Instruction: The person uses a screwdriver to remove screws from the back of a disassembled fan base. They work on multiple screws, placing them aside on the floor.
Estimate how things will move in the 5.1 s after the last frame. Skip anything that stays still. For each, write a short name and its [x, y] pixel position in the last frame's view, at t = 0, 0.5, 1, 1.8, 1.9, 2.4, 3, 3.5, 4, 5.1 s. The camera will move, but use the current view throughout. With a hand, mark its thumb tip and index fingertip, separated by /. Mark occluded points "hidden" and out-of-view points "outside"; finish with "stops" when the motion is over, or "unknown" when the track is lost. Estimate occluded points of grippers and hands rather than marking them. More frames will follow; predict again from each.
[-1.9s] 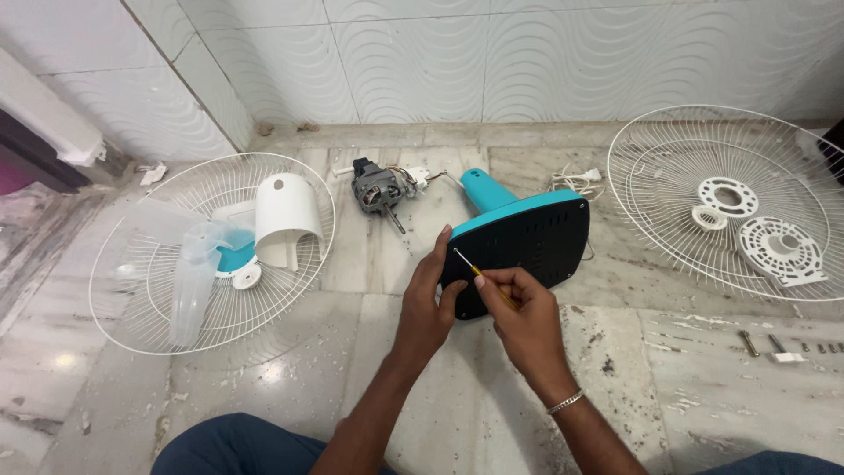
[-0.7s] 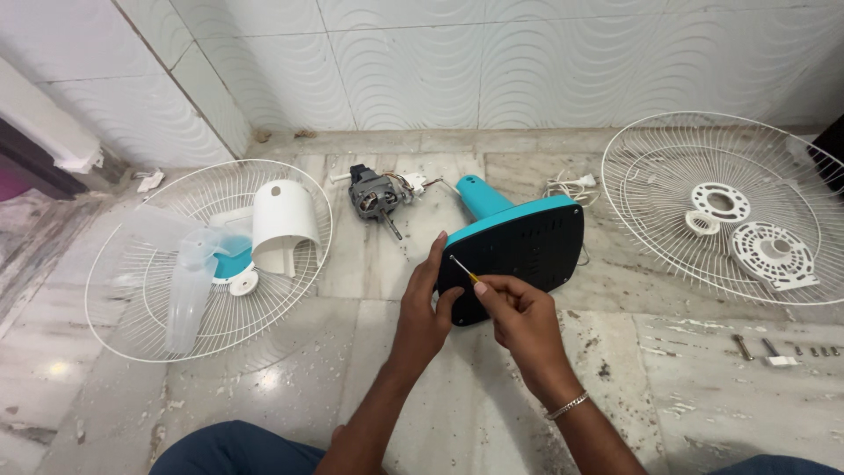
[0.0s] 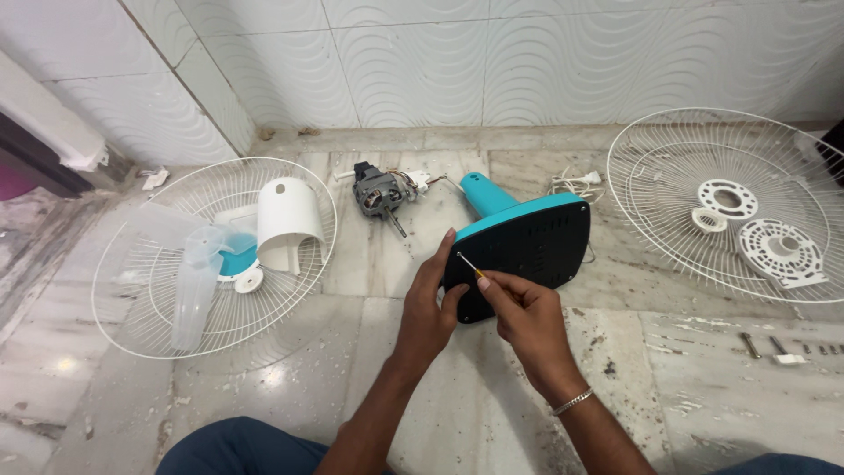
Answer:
right hand: [483, 284]/[477, 279] [495, 301]/[482, 269] [494, 280]/[483, 276] [482, 285]/[481, 274] [485, 294]/[484, 270] [483, 283]/[483, 266] [490, 285]/[479, 280] [484, 286]/[481, 277] [479, 289]/[484, 271] [499, 274]/[492, 275]

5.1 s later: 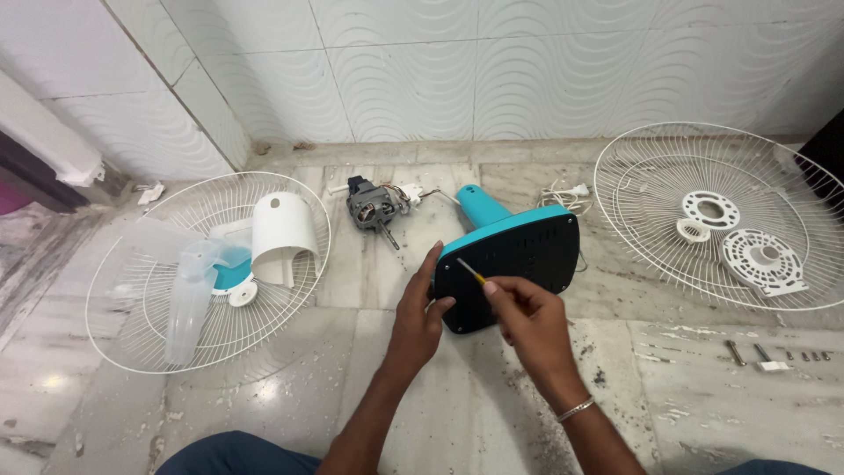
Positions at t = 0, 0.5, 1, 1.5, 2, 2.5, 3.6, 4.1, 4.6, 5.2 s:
turquoise fan base with black bottom: [509, 264] [506, 269] [507, 269] [508, 268] [508, 268] [509, 267] [510, 267] [502, 266] [498, 271] [499, 315]
yellow-handled screwdriver: [489, 285] [474, 296] [470, 297] [471, 298] [471, 299] [469, 299] [477, 295] [487, 289] [516, 286] [563, 318]
left hand: [451, 300]/[438, 244] [444, 299]/[432, 243] [440, 299]/[433, 243] [440, 299]/[434, 243] [437, 300]/[435, 245] [439, 304]/[433, 248] [444, 303]/[435, 249] [444, 303]/[424, 247] [446, 314]/[420, 271] [436, 353]/[416, 304]
right hand: [490, 287]/[483, 288] [473, 301]/[469, 297] [469, 304]/[467, 299] [467, 305]/[467, 301] [466, 305]/[466, 304] [465, 303]/[463, 303] [477, 306]/[478, 296] [476, 294]/[482, 280] [515, 300]/[517, 282] [554, 325]/[568, 314]

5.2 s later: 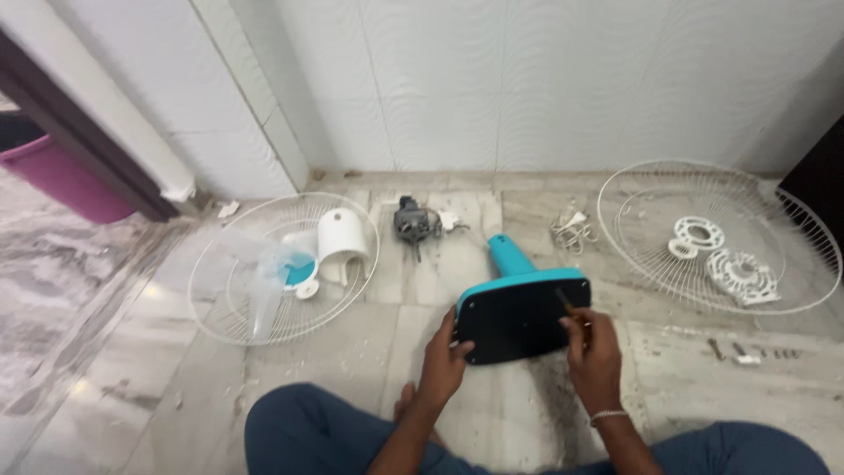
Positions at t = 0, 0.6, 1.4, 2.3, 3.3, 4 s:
turquoise fan base with black bottom: [522, 313] [515, 328] [546, 312] [532, 306] [531, 309] [540, 313]
yellow-handled screwdriver: [572, 314] [572, 368] [595, 329] [585, 284] [567, 268] [571, 294]
left hand: [470, 345]/[455, 305] [472, 351]/[442, 316] [502, 315]/[503, 280] [498, 306]/[500, 269] [499, 305]/[505, 266] [502, 313]/[501, 269]
right hand: [565, 319]/[577, 311] [559, 360]/[583, 340] [586, 318]/[580, 277] [597, 292]/[580, 276] [579, 283]/[580, 275] [599, 303]/[594, 291]

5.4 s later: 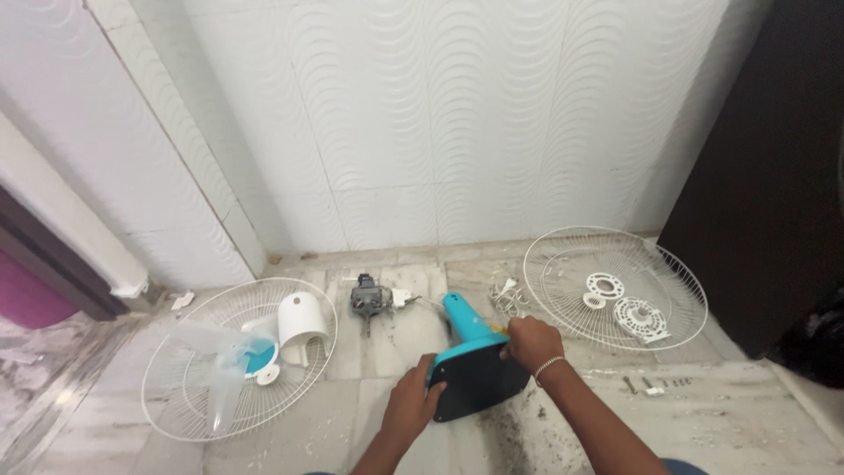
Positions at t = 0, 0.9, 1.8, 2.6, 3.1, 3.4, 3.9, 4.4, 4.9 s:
turquoise fan base with black bottom: [477, 373] [473, 381] [471, 378] [474, 370] [482, 358] [467, 344] [482, 319] [485, 309] [486, 308]
yellow-handled screwdriver: [498, 329] [473, 341] [475, 337] [482, 334] [533, 345] [538, 328] [510, 312] [511, 316] [494, 329]
left hand: [444, 384]/[434, 358] [445, 394]/[426, 363] [442, 390]/[425, 361] [441, 368]/[428, 343] [450, 346]/[435, 325] [441, 318]/[431, 304] [454, 309]/[449, 288] [447, 309]/[446, 291] [453, 321]/[447, 303]
right hand: [505, 355]/[517, 339] [491, 338]/[487, 341] [491, 332]/[487, 332] [509, 350]/[497, 332] [525, 355]/[527, 336] [516, 328]/[521, 328] [510, 318]/[515, 318] [506, 324]/[507, 307] [490, 331]/[494, 321]

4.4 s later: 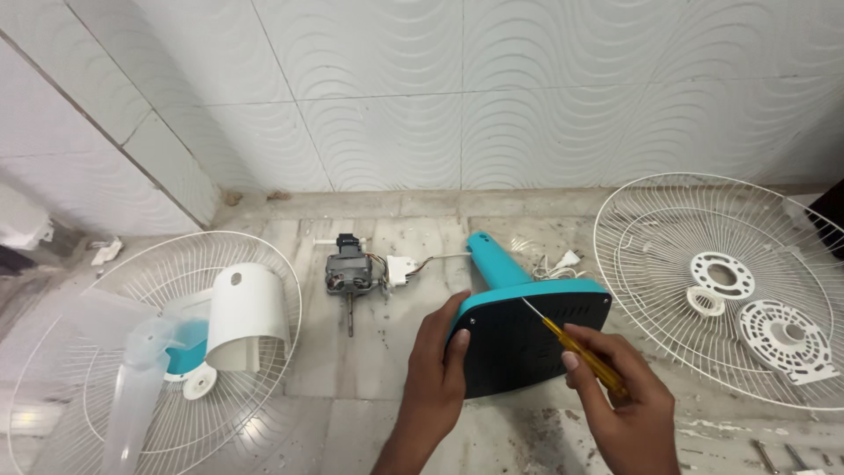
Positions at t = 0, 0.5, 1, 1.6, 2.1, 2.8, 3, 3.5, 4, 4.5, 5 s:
turquoise fan base with black bottom: [530, 332] [529, 322] [528, 322] [527, 325] [526, 323] [514, 325] [515, 323] [521, 321] stops
yellow-handled screwdriver: [576, 347] [541, 359] [527, 364] [513, 375] [512, 372] [493, 373] [491, 372] [502, 377] [494, 376] [552, 348] [518, 369]
left hand: [462, 329]/[463, 294] [473, 340]/[463, 307] [468, 342]/[463, 298] [474, 352]/[464, 298] [474, 349]/[462, 296] [462, 362]/[445, 301] [461, 357]/[447, 299] [471, 362]/[453, 302] [469, 361]/[453, 302] [470, 362]/[459, 299] [472, 361]/[461, 301]
right hand: [566, 362]/[569, 328] [535, 364]/[542, 344] [521, 373]/[523, 351] [503, 384]/[507, 358] [504, 381]/[507, 353] [483, 379]/[486, 350] [483, 382]/[486, 360] [497, 381]/[510, 370] [492, 397]/[500, 376] [548, 354]/[547, 341] [517, 368]/[510, 369]

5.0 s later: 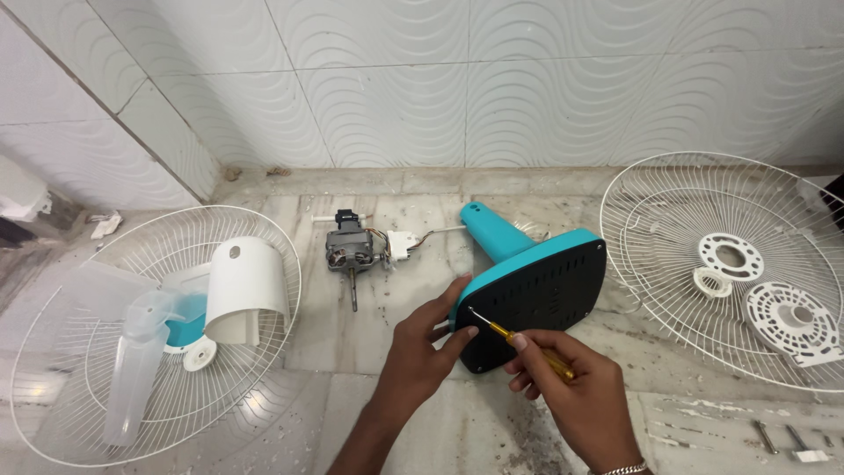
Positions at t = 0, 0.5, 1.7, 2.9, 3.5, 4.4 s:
right hand: [521, 342]/[514, 343] [522, 342]/[516, 343] [511, 364]/[513, 329] [521, 347]/[513, 338] [522, 348]/[514, 338] [505, 365]/[506, 336]

